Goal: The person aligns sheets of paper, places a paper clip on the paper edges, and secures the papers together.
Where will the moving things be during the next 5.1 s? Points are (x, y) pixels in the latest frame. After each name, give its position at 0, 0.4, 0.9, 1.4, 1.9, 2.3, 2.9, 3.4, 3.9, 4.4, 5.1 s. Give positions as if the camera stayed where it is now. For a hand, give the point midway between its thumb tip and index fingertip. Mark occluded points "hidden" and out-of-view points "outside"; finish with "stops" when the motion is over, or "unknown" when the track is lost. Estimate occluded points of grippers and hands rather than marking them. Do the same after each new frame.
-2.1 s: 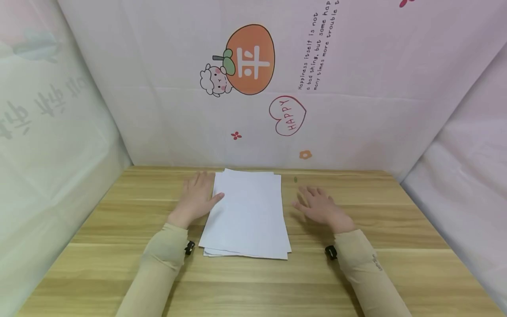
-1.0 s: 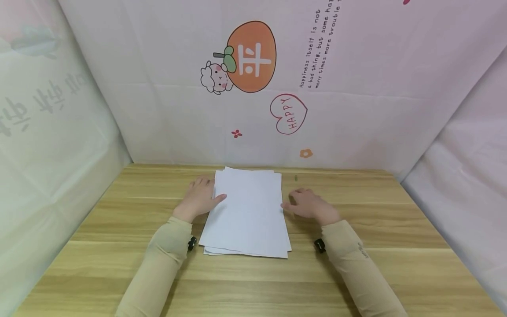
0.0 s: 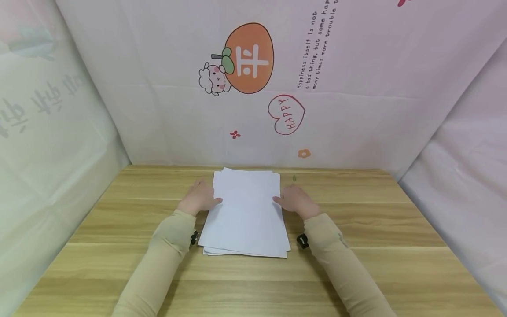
left hand: (221, 199) (222, 199) (224, 194) (224, 192) (225, 193) (225, 191) (226, 191) (226, 190) (226, 190) (227, 190) (224, 186)

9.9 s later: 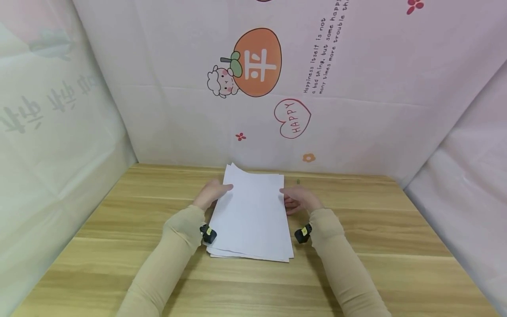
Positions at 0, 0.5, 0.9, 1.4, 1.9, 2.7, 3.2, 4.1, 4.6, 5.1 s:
stack of white paper sheets: (252, 214) (253, 213) (253, 214) (252, 214) (252, 213) (251, 209) (252, 205) (252, 201) (252, 197) (253, 191)
right hand: (287, 195) (287, 194) (287, 194) (284, 198) (287, 199) (282, 200) (286, 198) (286, 195) (287, 190) (289, 183)

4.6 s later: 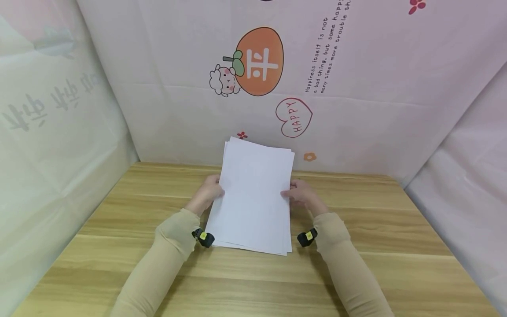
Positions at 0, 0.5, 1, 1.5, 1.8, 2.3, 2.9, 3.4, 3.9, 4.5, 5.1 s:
stack of white paper sheets: (253, 195) (255, 190) (255, 183) (256, 178) (257, 175) (258, 172) (258, 168) stops
left hand: (226, 185) (227, 181) (228, 176) (229, 173) (230, 171) (231, 169) (232, 166) stops
right hand: (288, 189) (290, 182) (292, 175) (293, 171) (295, 167) (295, 165) (296, 161) stops

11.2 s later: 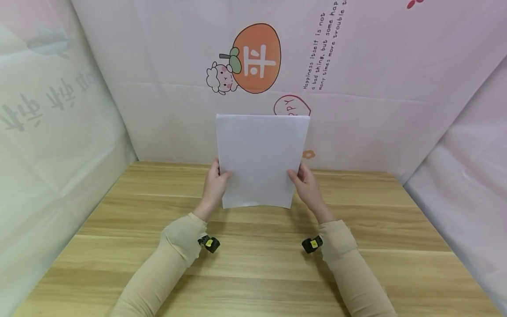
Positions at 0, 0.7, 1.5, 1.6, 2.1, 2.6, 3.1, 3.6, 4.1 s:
left hand: (234, 165) (232, 167) (234, 167) (235, 167) (237, 166) (236, 160) (233, 153) (233, 149) (233, 147)
right hand: (294, 164) (294, 168) (297, 168) (296, 168) (295, 167) (297, 162) (299, 154) (300, 150) (302, 145)

